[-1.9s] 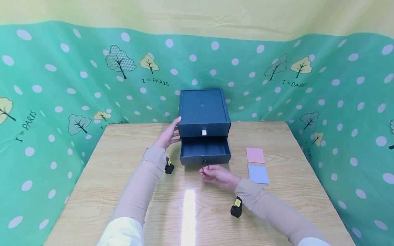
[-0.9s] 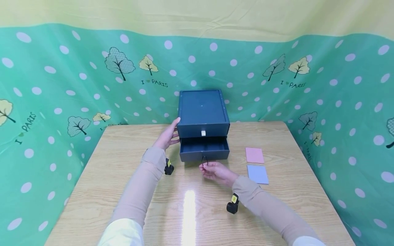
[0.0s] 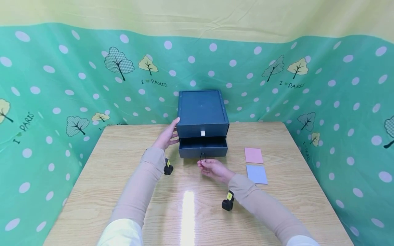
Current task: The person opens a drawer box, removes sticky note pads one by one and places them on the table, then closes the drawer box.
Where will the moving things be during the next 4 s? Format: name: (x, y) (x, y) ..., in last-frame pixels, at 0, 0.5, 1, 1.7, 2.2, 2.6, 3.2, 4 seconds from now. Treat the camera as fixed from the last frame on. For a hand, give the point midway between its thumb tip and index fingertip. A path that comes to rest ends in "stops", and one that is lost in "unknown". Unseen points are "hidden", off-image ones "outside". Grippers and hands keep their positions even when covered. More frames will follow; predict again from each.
dark blue drawer with black loop handle: (203, 150) (203, 149) (203, 148) (203, 146) (203, 144) stops
right hand: (196, 164) (197, 161) (197, 160) (197, 157) (196, 155) (197, 154) stops

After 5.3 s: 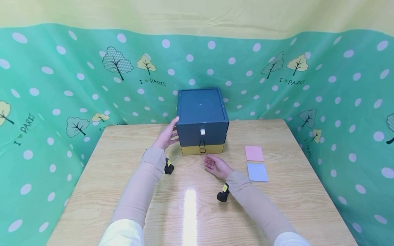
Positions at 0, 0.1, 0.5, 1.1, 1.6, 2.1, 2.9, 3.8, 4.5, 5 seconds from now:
right hand: (205, 157) (204, 155) (204, 153) (200, 153) (199, 153) (199, 155) (200, 157) (200, 159) (199, 162) (198, 164)

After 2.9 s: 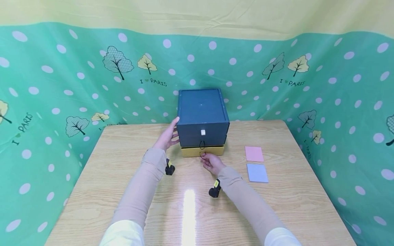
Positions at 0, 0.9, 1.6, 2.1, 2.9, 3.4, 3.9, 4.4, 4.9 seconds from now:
right hand: (200, 157) (200, 159) (199, 162) (199, 164) (199, 166) (199, 167) stops

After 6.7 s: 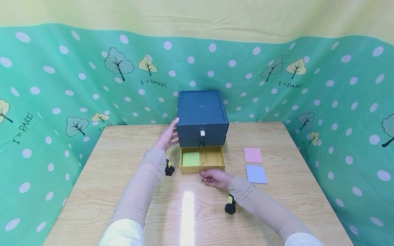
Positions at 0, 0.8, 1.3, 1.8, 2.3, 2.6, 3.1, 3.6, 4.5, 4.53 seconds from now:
right hand: (199, 177) (199, 180) (199, 182) (200, 184) (201, 184) (201, 187) (202, 190) (202, 192) (201, 198) (201, 199)

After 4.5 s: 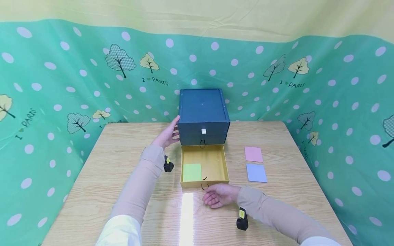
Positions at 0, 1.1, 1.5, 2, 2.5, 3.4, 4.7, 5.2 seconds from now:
right hand: (202, 197) (201, 165) (198, 161) (199, 161) (199, 164) (197, 168) stops

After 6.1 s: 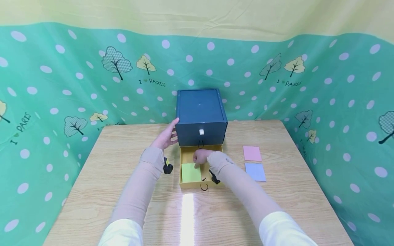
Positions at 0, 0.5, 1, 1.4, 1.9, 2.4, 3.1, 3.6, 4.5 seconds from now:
green sticky note pad: (191, 172) (191, 172) (190, 170) (194, 167) (199, 167) (200, 167) (209, 168) (219, 169) (243, 181)
right hand: (194, 167) (193, 167) (192, 165) (197, 161) (201, 160) (204, 161) (212, 161) (222, 163) (245, 174)

